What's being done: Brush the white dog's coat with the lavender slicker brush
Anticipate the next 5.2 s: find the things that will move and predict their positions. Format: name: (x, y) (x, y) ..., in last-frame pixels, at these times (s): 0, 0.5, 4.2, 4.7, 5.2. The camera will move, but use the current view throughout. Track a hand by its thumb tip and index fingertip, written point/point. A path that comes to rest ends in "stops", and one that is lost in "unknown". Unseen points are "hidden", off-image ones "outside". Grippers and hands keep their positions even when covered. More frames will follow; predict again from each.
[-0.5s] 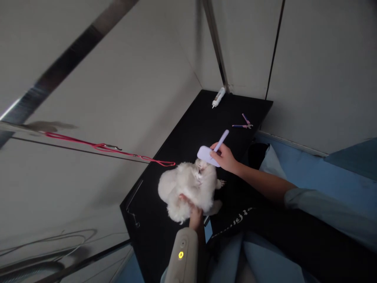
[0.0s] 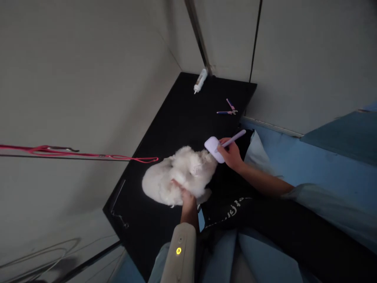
lavender slicker brush: (217, 148) (226, 154) (176, 134) (151, 154) (145, 179)
small white dog: hidden (184, 176) hidden hidden (139, 185)
right hand: (215, 148)/(218, 147) (224, 152)/(228, 151) (171, 150)/(175, 146) (152, 150)/(154, 149) (142, 183)/(141, 181)

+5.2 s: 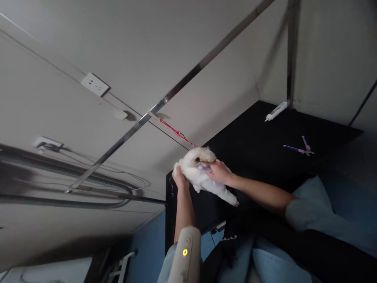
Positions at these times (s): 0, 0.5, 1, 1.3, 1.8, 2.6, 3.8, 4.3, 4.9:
lavender slicker brush: (205, 168) (210, 171) (235, 186) (235, 218) (212, 187) (212, 194) (206, 204) (205, 190) (207, 178)
small white dog: (199, 171) (202, 169) (205, 174) (204, 176) (198, 177) (198, 180) (201, 182) (201, 179) (197, 172)
left hand: (178, 164)/(182, 163) (212, 147)/(207, 154) (214, 152)/(206, 160) (215, 153)/(205, 160) (209, 157)/(202, 164) (205, 159)/(201, 168) (202, 157)/(200, 167) (204, 155)/(201, 165) (194, 156)/(197, 165)
right hand: (203, 170)/(202, 169) (208, 173)/(207, 172) (230, 182)/(231, 182) (245, 231)/(237, 223) (211, 197)/(219, 196) (211, 198)/(213, 202) (205, 203)/(208, 206) (203, 202)/(205, 206) (209, 194)/(211, 195)

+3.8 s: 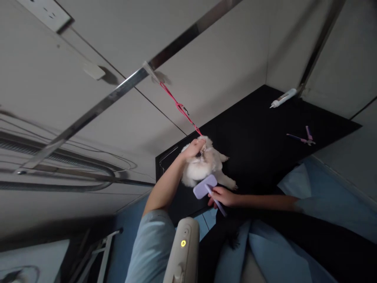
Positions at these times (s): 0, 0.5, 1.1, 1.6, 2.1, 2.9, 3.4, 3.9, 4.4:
lavender slicker brush: (206, 188) (205, 174) (208, 161) (206, 167) (196, 166) (209, 153) (212, 160) (214, 167) (199, 179)
small white dog: (203, 165) (203, 163) (200, 154) (194, 150) (192, 154) (189, 156) (187, 153) (187, 161) (169, 180)
left hand: (207, 137)/(202, 150) (210, 136)/(203, 147) (198, 135)/(199, 147) (181, 123)/(183, 136) (184, 130)/(185, 143) (186, 133)/(187, 145) (184, 142)/(183, 140) (175, 151)/(181, 152) (164, 184)/(165, 181)
right hand: (206, 187)/(208, 190) (203, 186)/(205, 190) (210, 177)/(211, 179) (205, 169)/(208, 173) (204, 169)/(205, 173) (200, 160)/(205, 164) unknown

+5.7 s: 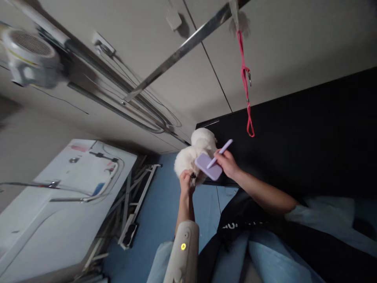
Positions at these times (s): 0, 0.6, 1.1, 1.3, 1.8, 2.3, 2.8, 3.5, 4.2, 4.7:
lavender slicker brush: (210, 164) (206, 171) (204, 171) (205, 169) (199, 156) (200, 152) (204, 171) (211, 160) (218, 157) (256, 158)
small white dog: (196, 155) (194, 156) (194, 156) (193, 157) (194, 162) (195, 161) (192, 159) (194, 163) (194, 161) (192, 145)
left hand: (192, 170)/(189, 176) (193, 173)/(191, 177) (190, 174)/(188, 178) (190, 174)/(189, 177) (191, 174)/(190, 179) (194, 174)/(191, 179) (191, 170)/(191, 173) (195, 173)/(191, 177) (190, 175)/(187, 179) (179, 142)/(177, 145)
right hand: (213, 151)/(215, 153) (211, 153)/(214, 154) (213, 155)/(216, 156) (213, 155)/(215, 156) (201, 142)/(203, 142) (199, 139)/(201, 139) (206, 150)/(209, 150) (208, 152)/(212, 152) (224, 150)/(226, 152) (260, 150)/(268, 141)

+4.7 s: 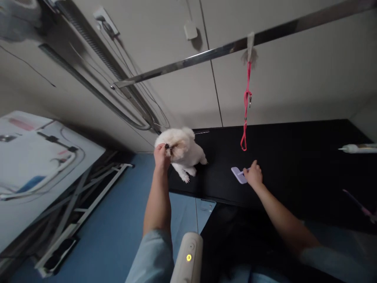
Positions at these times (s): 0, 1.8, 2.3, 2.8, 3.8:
small white dog: (180, 151) (174, 154) (170, 166) (168, 167) hidden
metal grooming comb: (201, 132) hidden (191, 190) (174, 178) (171, 175)
left hand: (167, 145)/(163, 148) (165, 162)/(164, 165) (167, 176)/(165, 178) (163, 179)/(163, 182) unknown
right hand: (243, 167)/(250, 161) (220, 145)/(220, 145) (196, 199)/(198, 202) (190, 175)/(185, 176) (185, 173)/(181, 174)

